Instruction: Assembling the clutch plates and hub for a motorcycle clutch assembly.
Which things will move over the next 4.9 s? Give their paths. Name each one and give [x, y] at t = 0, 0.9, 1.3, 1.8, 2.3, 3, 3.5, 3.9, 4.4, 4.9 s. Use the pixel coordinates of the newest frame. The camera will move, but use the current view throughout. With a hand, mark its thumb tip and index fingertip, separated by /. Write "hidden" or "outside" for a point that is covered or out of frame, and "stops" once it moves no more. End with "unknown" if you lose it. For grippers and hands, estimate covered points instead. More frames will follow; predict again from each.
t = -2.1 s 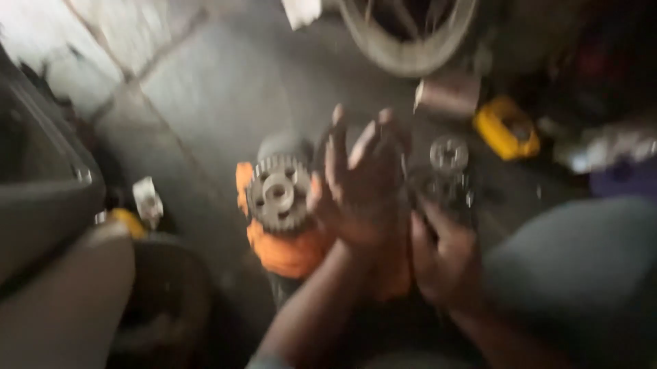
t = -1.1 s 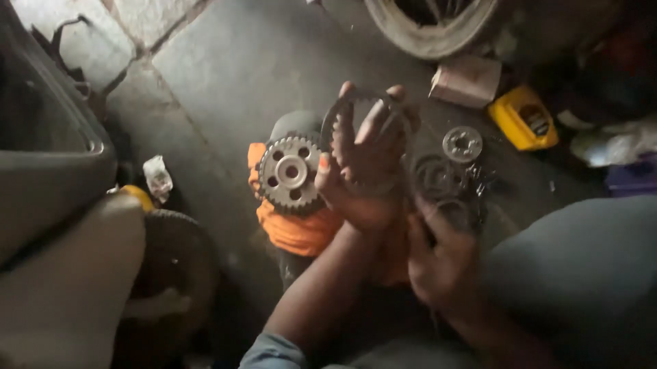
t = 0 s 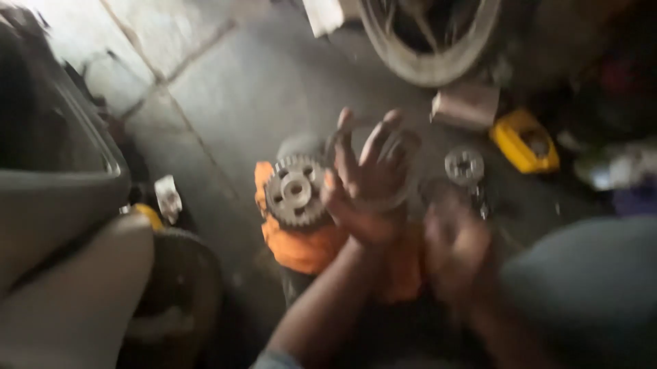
toothed steel clutch plate ring: [374, 164] [380, 188] [357, 183] [363, 191] [363, 192] [355, 181] [357, 175] [356, 183] [358, 183] [364, 182]
long thin metal file: [448, 241] [448, 208] [427, 271] [431, 276] [433, 282] [421, 274] [421, 250] [419, 283] [422, 286] [424, 277]
left hand: [328, 181]/[343, 120] [335, 203]/[352, 128] [322, 197]/[332, 128] [337, 206]/[333, 137] [337, 215]/[327, 142] [335, 200]/[318, 130] [337, 203]/[318, 135] [345, 203]/[320, 134] [346, 201]/[321, 133] [354, 205]/[328, 138]
right hand: [432, 255]/[419, 232] [446, 201]/[440, 217] [408, 253]/[399, 227] [412, 252]/[409, 222] [409, 261]/[404, 229] [404, 252]/[401, 229] [400, 248]/[395, 251] [409, 226]/[394, 213] [406, 261]/[400, 229] [407, 269]/[397, 233]

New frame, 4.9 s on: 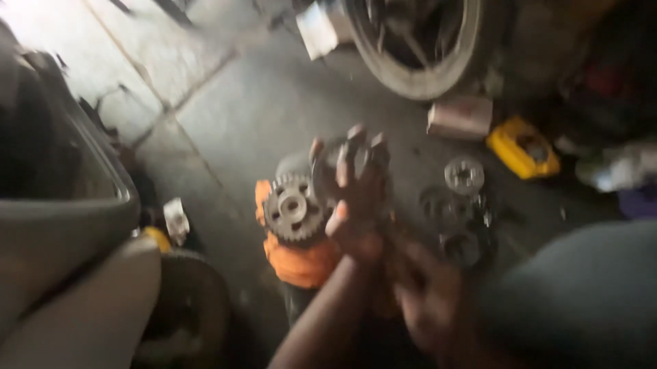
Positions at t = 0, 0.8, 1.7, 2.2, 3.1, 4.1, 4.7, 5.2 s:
toothed steel clutch plate ring: [350, 182] [349, 181] [359, 186] [366, 186] [336, 182] [345, 177] [343, 171] [339, 173]
long thin metal file: [413, 275] [416, 256] [417, 254] [441, 208] [403, 266] [410, 247] [409, 242] [408, 251]
left hand: [340, 205]/[314, 140] [345, 217]/[313, 148] [349, 215]/[319, 140] [318, 204]/[345, 129] [331, 208]/[310, 136] [336, 199]/[309, 136] [339, 205]/[308, 142] [332, 203]/[304, 143]
right hand: [396, 268]/[386, 231] [401, 241]/[389, 219] [410, 212]/[391, 219] [412, 178]/[398, 161] [385, 254]/[379, 226] [391, 230]/[387, 199] [393, 255]/[392, 257] [388, 251]/[387, 249]

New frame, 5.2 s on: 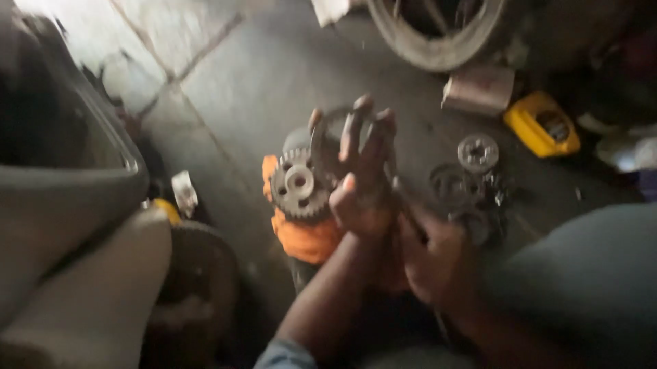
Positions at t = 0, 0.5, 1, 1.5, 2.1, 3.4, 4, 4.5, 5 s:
toothed steel clutch plate ring: [351, 156] [350, 148] [358, 152] [400, 180] [426, 195] [423, 234] [416, 185] [355, 181] [359, 191]
long thin metal file: [420, 236] [422, 231] [447, 243] [491, 241] [481, 250] [516, 229] [448, 274] [435, 277] [423, 285]
left hand: [343, 187]/[313, 123] [349, 186]/[312, 118] [325, 176]/[316, 114] [325, 164]/[393, 125] [354, 156]/[442, 143] [368, 178]/[448, 194] [379, 203]/[406, 121] [356, 208]/[322, 137] [355, 211]/[320, 145]
right hand: [399, 236]/[397, 234] [404, 225]/[400, 201] [425, 254]/[419, 227] [492, 214]/[477, 215] [456, 245]/[466, 225] [492, 217]/[499, 196] [432, 225]/[426, 226] [418, 268]/[407, 233] [410, 257]/[399, 228]

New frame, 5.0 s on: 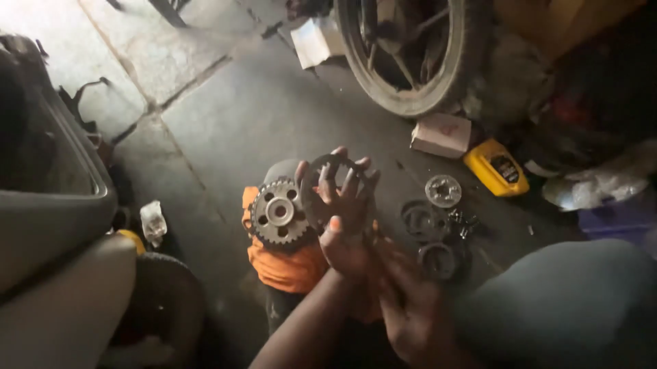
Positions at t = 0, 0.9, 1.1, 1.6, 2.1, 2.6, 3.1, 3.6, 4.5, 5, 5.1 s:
toothed steel clutch plate ring: [337, 200] [386, 211] [378, 205] [352, 190] [355, 189] [370, 196] [378, 193] [382, 189] [386, 182] [338, 185] [335, 186]
long thin metal file: [396, 292] [424, 264] [422, 262] [431, 267] [409, 238] [427, 238] [437, 233] [442, 232] [409, 269] [417, 266] [404, 273]
left hand: [333, 218]/[300, 156] [339, 219]/[365, 146] [318, 220]/[357, 148] [296, 183]/[352, 140] [316, 199]/[345, 146] [323, 204]/[357, 155] [327, 189]/[372, 148] [331, 182]/[375, 156] [327, 186]/[372, 138] [308, 201]/[310, 134] [313, 204]/[307, 135]
right hand: [384, 265]/[374, 237] [424, 227]/[414, 241] [417, 225]/[409, 238] [430, 263]/[429, 226] [399, 235]/[397, 210] [417, 219]/[416, 191] [424, 215]/[423, 186] [427, 220]/[427, 191] [411, 218]/[408, 232] [402, 253]/[393, 226] [392, 257]/[385, 228]

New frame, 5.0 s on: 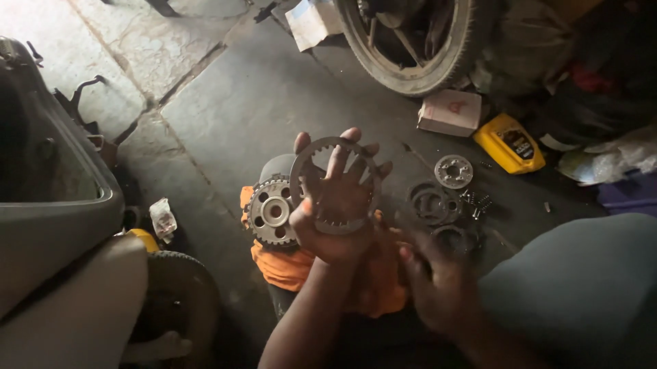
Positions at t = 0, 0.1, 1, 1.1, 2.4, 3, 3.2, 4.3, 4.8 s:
toothed steel clutch plate ring: [335, 186] [331, 187] [334, 186] [328, 189] [339, 179] [341, 196] [340, 190] [353, 193] [351, 190]
long thin metal file: [423, 264] [409, 273] [401, 249] [398, 273] [406, 239] [408, 263] [409, 263] [422, 245] [425, 248]
left hand: [303, 204]/[304, 134] [308, 207]/[301, 135] [314, 213]/[307, 134] [306, 211]/[297, 137] [298, 217]/[316, 147] [292, 187]/[325, 129] [283, 188]/[330, 128] [302, 193]/[351, 146] [302, 194]/[352, 144]
right hand: [407, 251]/[398, 224] [396, 256]/[388, 226] [382, 238]/[380, 206] [380, 244]/[378, 218] [389, 239]/[386, 219] [392, 236]/[386, 213] [394, 239]/[388, 211] [406, 226]/[401, 202] [409, 243]/[404, 215]

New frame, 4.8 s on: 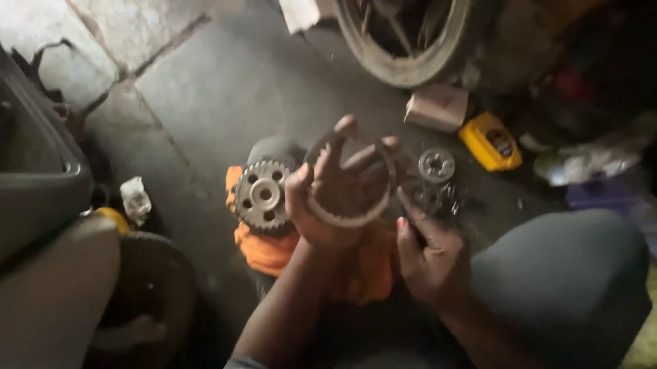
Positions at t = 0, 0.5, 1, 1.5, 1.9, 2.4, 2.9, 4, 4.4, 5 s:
toothed steel clutch plate ring: [349, 177] [352, 174] [360, 199] [373, 200] [351, 184] [323, 176] [324, 178] [327, 179] [338, 190] [318, 258]
long thin metal file: [419, 238] [420, 239] [454, 216] [430, 254] [398, 246] [391, 254] [406, 261] [396, 222] [424, 228] [422, 261]
left hand: [298, 179]/[351, 130] [303, 171]/[353, 120] [295, 164]/[364, 134] [328, 157]/[404, 147] [306, 199]/[334, 124] [303, 192]/[299, 126] [291, 194]/[293, 119] [288, 201]/[302, 122] [269, 191]/[317, 126] [281, 248]/[294, 223]
right hand: [403, 232]/[399, 205] [405, 233]/[403, 211] [455, 197]/[444, 181] [420, 206]/[412, 203] [398, 210]/[394, 207] [371, 235]/[369, 215] [382, 236]/[377, 216] [379, 211]/[376, 188] [415, 218]/[408, 203] [414, 226]/[399, 228]

